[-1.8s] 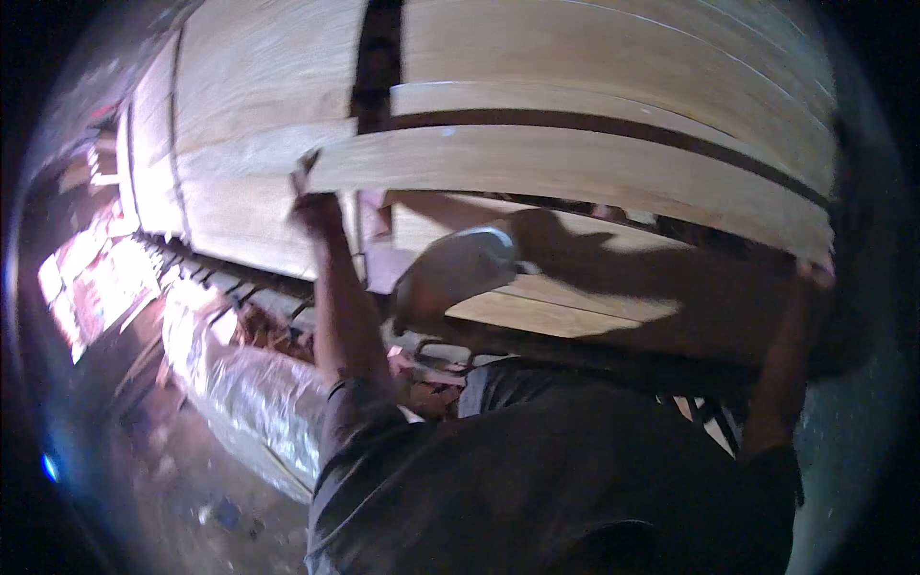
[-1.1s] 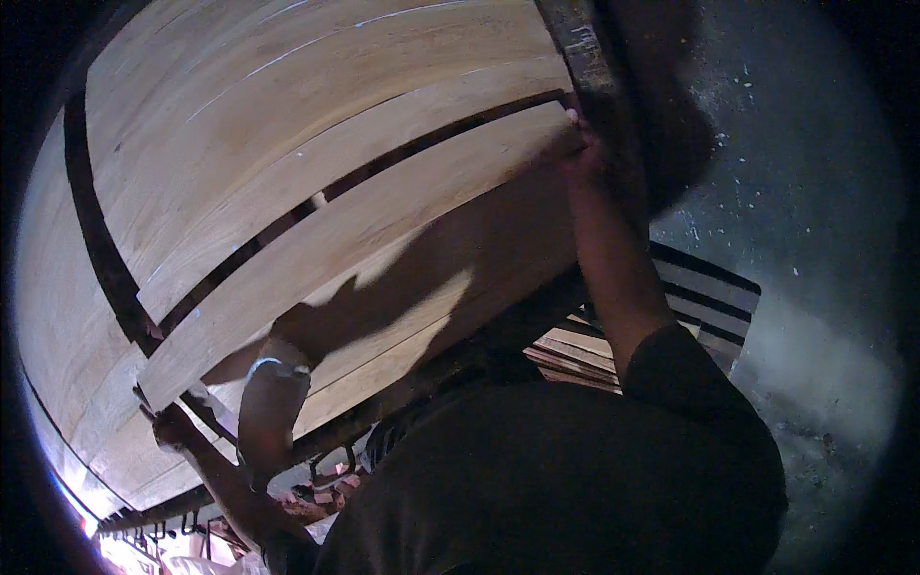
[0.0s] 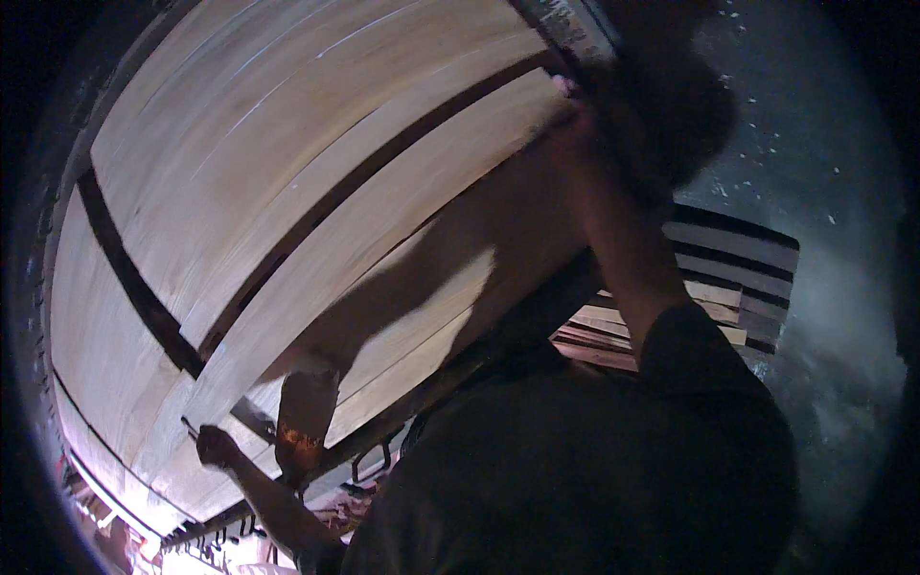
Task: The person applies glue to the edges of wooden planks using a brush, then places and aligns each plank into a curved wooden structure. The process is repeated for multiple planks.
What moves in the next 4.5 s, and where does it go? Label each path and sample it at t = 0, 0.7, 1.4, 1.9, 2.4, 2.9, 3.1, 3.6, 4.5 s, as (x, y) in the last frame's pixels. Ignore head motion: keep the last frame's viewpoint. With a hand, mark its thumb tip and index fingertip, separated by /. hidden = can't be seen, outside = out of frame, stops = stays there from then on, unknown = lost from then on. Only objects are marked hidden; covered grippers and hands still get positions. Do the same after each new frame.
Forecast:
long narrow wooden plank: (367, 220) (378, 230) (342, 200) stops
glue brush: (323, 375) (323, 375) (323, 375) (339, 373) (320, 425) (326, 389) (336, 399) (348, 392) (213, 403)
left hand: (205, 430)/(211, 436) (218, 383)/(221, 375) (276, 425)/(268, 417) (318, 440)/(321, 438) (319, 438)/(315, 433) (325, 437)/(312, 435) (326, 436)/(312, 434) (325, 438)/(311, 438) (327, 443)/(314, 442)
right hand: (569, 98)/(560, 80) (571, 91)/(575, 81) (453, 212)/(440, 192) (350, 347)/(334, 346) (321, 398)/(317, 394) (319, 356)/(322, 351) (334, 353)/(338, 355) (354, 344)/(354, 347) (211, 378)/(209, 370)

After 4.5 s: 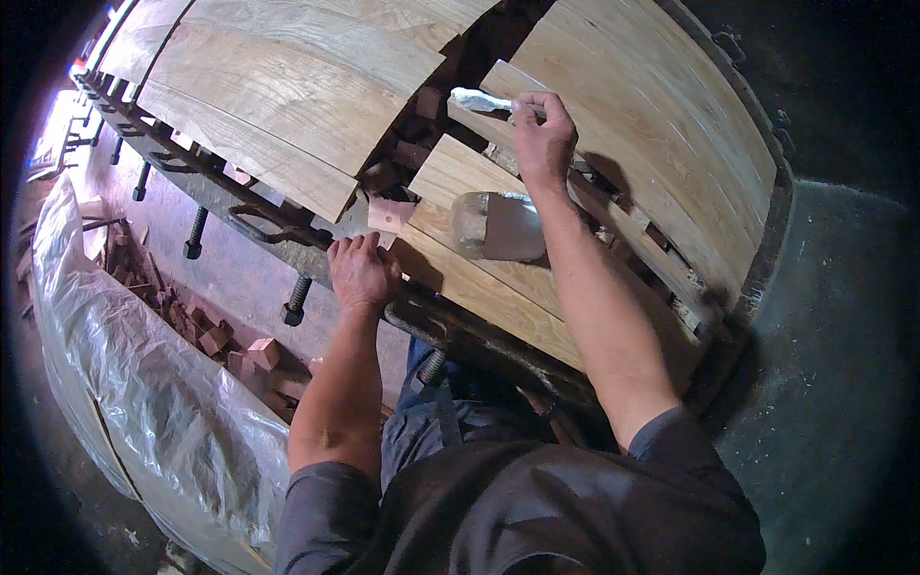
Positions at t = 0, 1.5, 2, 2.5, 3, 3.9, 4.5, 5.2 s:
glue brush: (494, 103) (676, 270) (703, 305) (715, 325) (729, 346) (655, 236) (520, 110) (540, 138)
left hand: (384, 258)/(376, 240) (363, 246)/(360, 229) (336, 237)/(334, 222) (334, 231)/(332, 216) (337, 230)/(334, 214) (367, 251)/(364, 229) (390, 264)/(377, 239) (383, 259)/(375, 238)
right hand: (519, 104)/(523, 102) (698, 288)/(701, 285) (717, 319)/(721, 317) (722, 343)/(725, 340) (733, 361)/(735, 357) (676, 254)/(677, 247) (540, 114)/(539, 110) (569, 158)/(565, 149)

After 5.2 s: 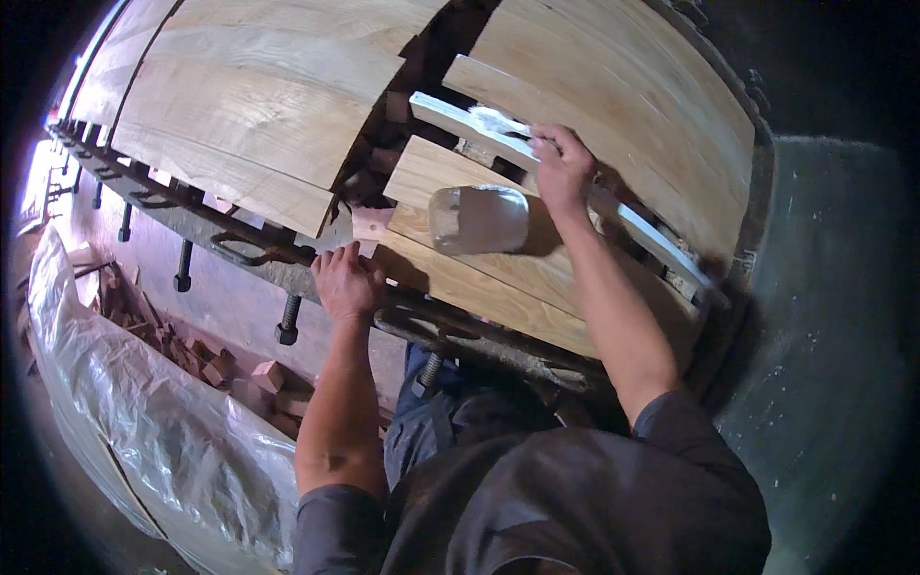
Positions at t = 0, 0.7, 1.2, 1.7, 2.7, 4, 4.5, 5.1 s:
glue brush: (510, 126) (627, 220) (483, 117) (479, 97) (543, 232) (569, 160) (625, 215) (710, 296)
left hand: (369, 267)/(359, 248) (360, 261)/(354, 245) (373, 269)/(360, 249) (376, 269)/(361, 248) (358, 260)/(351, 241) (360, 261)/(351, 246) (351, 263)/(347, 244) (440, 293)/(432, 282)
right hand: (541, 142)/(536, 134) (646, 240)/(648, 230) (508, 126)/(508, 116) (505, 104)/(507, 96) (568, 242)/(564, 229) (593, 172)/(595, 168) (643, 229)/(644, 225) (715, 307)/(719, 302)

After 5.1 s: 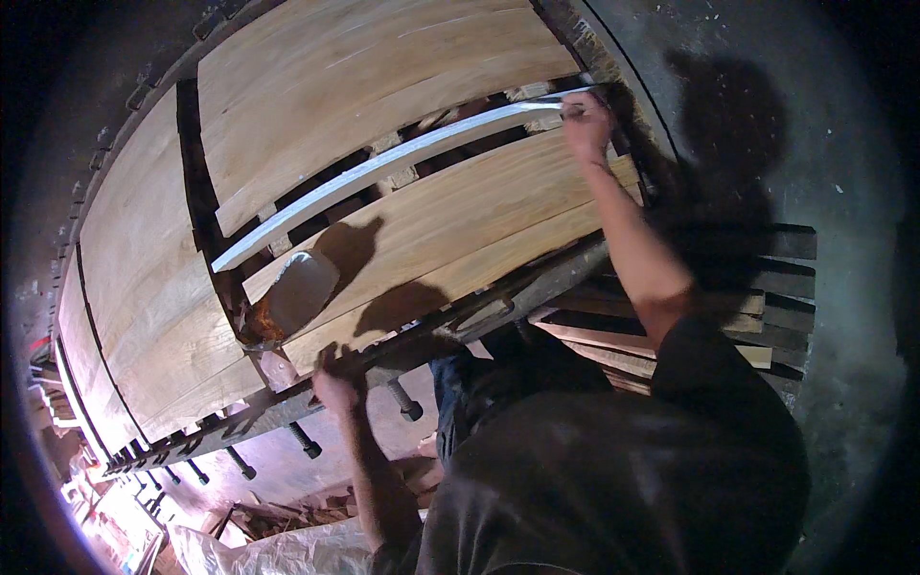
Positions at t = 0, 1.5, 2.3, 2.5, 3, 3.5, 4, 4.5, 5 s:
glue brush: (546, 106) (596, 95) (608, 103) (619, 93) (632, 92) (609, 96) (474, 122) (295, 202) (222, 242)
left hand: (345, 350)/(337, 347) (399, 331)/(392, 327) (389, 336)/(387, 329) (392, 335)/(392, 324) (391, 332)/(390, 327) (394, 330)/(393, 328) (408, 327)/(398, 322) (432, 323)/(414, 310) (443, 328)/(420, 308)
right hand: (565, 108)/(560, 100) (607, 109)/(603, 108) (633, 104)/(637, 102) (638, 95)/(639, 92) (651, 96)/(649, 92) (630, 98)/(630, 95) (487, 124)/(484, 122) (272, 212)/(266, 215) (202, 254)/(198, 259)

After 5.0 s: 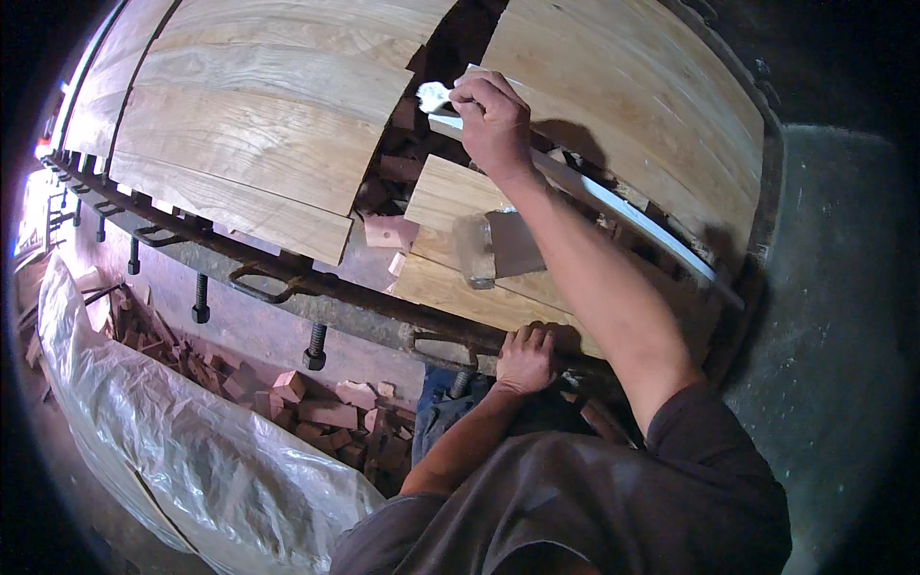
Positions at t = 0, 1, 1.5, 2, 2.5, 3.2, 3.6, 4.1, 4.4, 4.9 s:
long narrow wooden plank: (592, 194) (592, 194) (592, 194) (592, 194) (592, 194) (592, 194) (592, 194) (591, 213) stops
glue brush: (443, 95) (714, 287) (747, 321) (650, 233) (726, 290) (546, 253) (556, 268) stops
left hand: (551, 363)/(549, 335) (529, 341)/(527, 328) (522, 336)/(522, 326) (524, 342)/(524, 327) (542, 356)/(545, 334) (432, 352)/(438, 346) (363, 174)/(361, 155) (421, 129)/(418, 115) (406, 128)/(406, 116) (413, 125)/(412, 111)
right hand: (467, 100)/(462, 99) (718, 306)/(720, 307) (748, 333)/(753, 332) (661, 254)/(668, 250) (725, 302)/(731, 300) (561, 270)/(568, 250) (684, 303)/(694, 295) (711, 299)/(727, 297) (713, 294)/(723, 287) (707, 289)/(720, 281)

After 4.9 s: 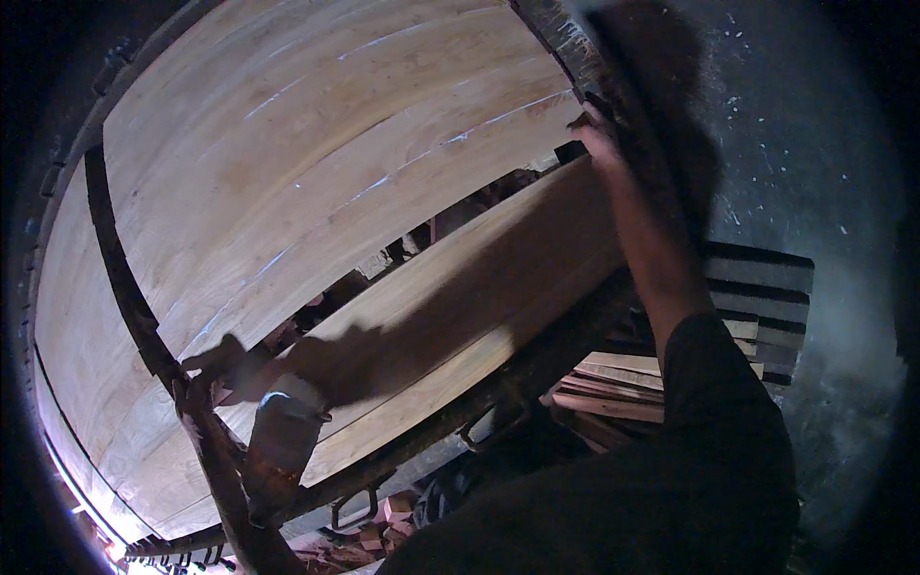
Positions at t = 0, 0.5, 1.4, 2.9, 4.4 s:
long narrow wooden plank: (374, 223) (360, 230) (357, 231) (321, 262) (321, 262)
long narrow wooden plank: (417, 282) (417, 282) (417, 282) (417, 282) (384, 281)
left hand: (198, 388)/(190, 374) (209, 391)/(194, 372) (198, 374)/(173, 360) (252, 527)/(200, 456) (350, 492)/(330, 483)
right hand: (565, 130)/(570, 106) (583, 121)/(579, 109) (583, 120)/(582, 103) (508, 230)/(492, 201) (418, 269)/(399, 231)

